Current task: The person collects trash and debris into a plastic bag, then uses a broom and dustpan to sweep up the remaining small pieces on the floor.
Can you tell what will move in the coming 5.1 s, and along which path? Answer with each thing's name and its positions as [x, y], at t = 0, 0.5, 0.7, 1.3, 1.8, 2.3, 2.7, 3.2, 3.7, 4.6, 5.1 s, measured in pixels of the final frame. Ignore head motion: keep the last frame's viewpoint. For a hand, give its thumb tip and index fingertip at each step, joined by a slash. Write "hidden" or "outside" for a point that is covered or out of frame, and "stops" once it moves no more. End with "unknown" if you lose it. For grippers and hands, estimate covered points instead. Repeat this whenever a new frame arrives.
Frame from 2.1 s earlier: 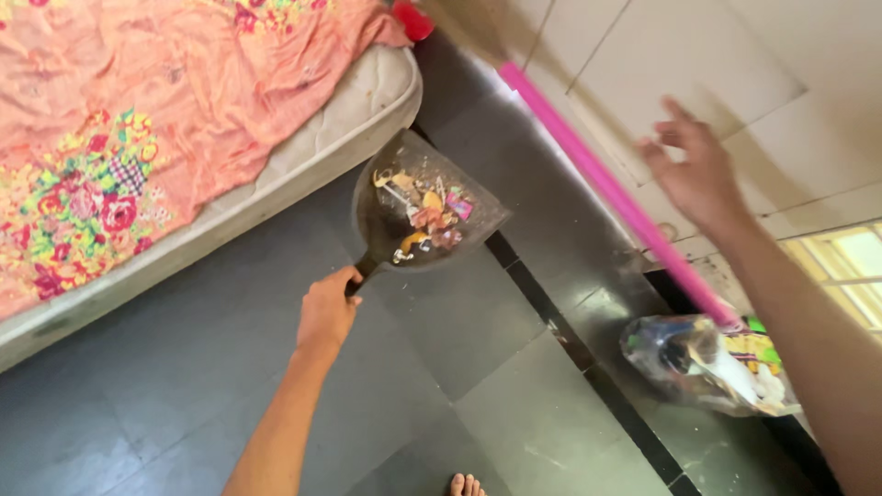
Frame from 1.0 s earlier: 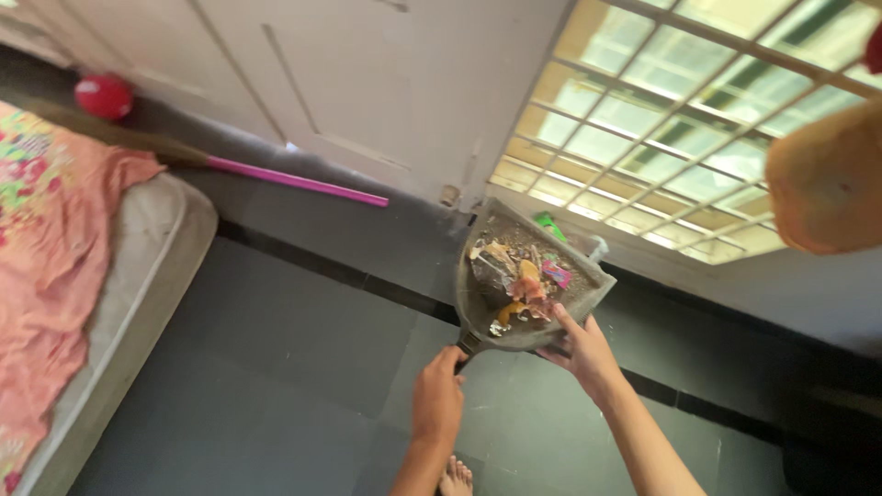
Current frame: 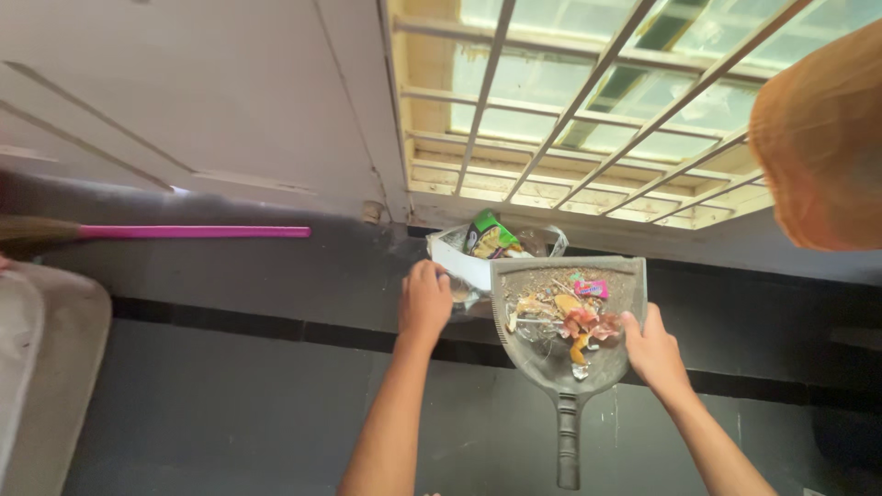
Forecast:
grey plastic dustpan: [568, 328] [566, 297] [562, 302] [537, 314] [531, 318] [514, 288] [519, 279] [530, 257] [557, 281] [465, 281] [457, 326]
clear plastic trash bag: [485, 255] [487, 243] [490, 251] [468, 271] [458, 290] [470, 285] [475, 286] [482, 283] [474, 283] [345, 281] [289, 271]
pile of wrappers and debris: [572, 318] [571, 288] [567, 292] [535, 303] [505, 302] [491, 291] [491, 294] [495, 283] [486, 282] [358, 276] [302, 263]
left hand: [446, 274]/[438, 265] [452, 242]/[439, 220] [457, 263]/[455, 244] [466, 296]/[466, 289] [460, 308]/[475, 271] [461, 294]/[470, 253] [474, 292]/[468, 247] [472, 295]/[467, 244] [456, 292]/[448, 240] [312, 281]/[289, 233] [261, 280]/[236, 230]
right hand: [627, 311]/[638, 303] [624, 278]/[633, 270] [619, 281]/[628, 268] [584, 289]/[594, 271] [562, 289]/[569, 254] [524, 264]/[512, 221] [515, 255]/[496, 214] [523, 256]/[504, 205] [582, 259]/[580, 201] [510, 272]/[521, 221] [502, 312]/[530, 310]

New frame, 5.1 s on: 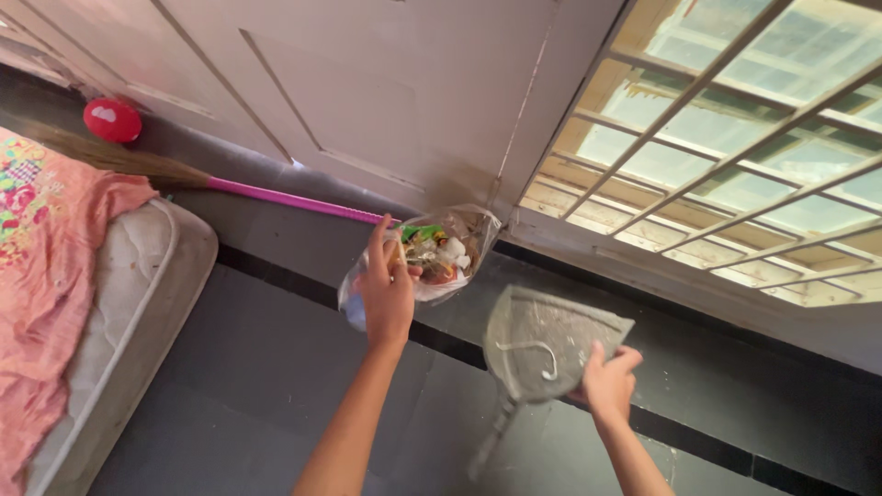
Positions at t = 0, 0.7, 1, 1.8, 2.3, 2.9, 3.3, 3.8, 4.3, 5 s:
clear plastic trash bag: [425, 262] [508, 308] [540, 312] [558, 304] stops
pile of wrappers and debris: [436, 258] [505, 307] [535, 312] hidden hidden hidden hidden hidden hidden hidden
left hand: [397, 265]/[388, 217] [444, 284]/[458, 237] [492, 299]/[501, 273] [566, 259]/[563, 129] unknown
right hand: [597, 343]/[624, 348] [580, 282]/[578, 285] [608, 298]/[599, 296] [649, 228]/[664, 145] unknown

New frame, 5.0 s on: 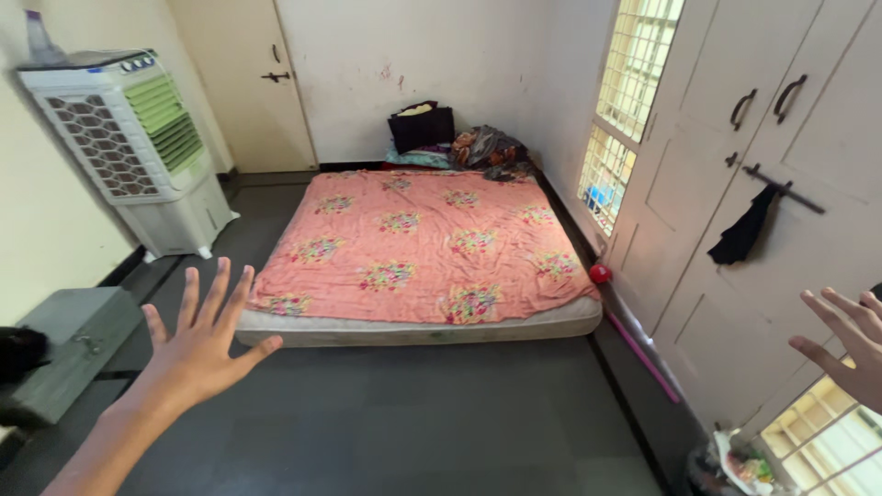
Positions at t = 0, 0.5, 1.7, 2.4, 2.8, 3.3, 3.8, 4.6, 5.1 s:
left hand: [280, 346]/[249, 267] [113, 479]/[84, 378] outside unknown
right hand: [795, 343]/[812, 297] outside/[829, 426] outside unknown

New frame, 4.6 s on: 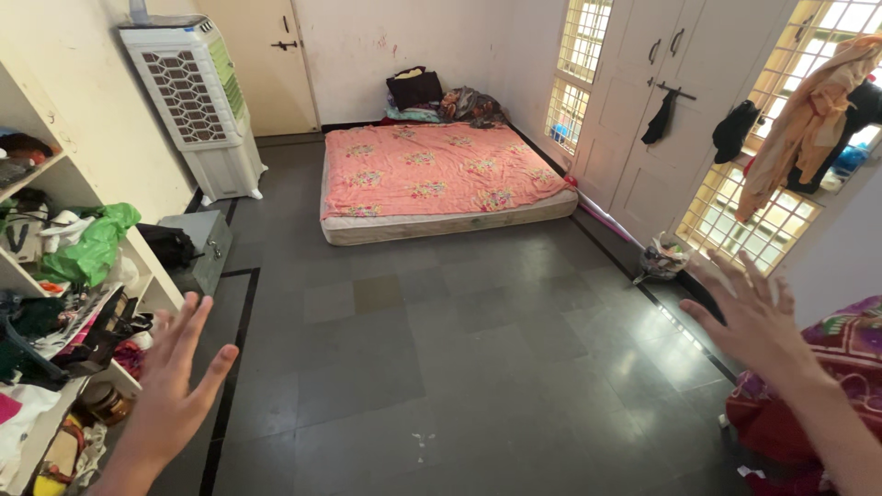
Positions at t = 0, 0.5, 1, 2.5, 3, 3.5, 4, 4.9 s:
left hand: [232, 354]/[203, 300] [158, 309]/[215, 285] [154, 339]/[211, 304] [178, 315]/[235, 281] [168, 305]/[228, 273] [150, 295]/[213, 267] [192, 267]/[241, 251] [278, 306]/[277, 251]
right hand: [684, 308]/[693, 261] [692, 259]/[653, 252] [736, 268]/[680, 254] [810, 291]/[744, 270] [811, 284]/[747, 265] [766, 265]/[712, 253] [679, 266]/[654, 250] [673, 312]/[686, 248]

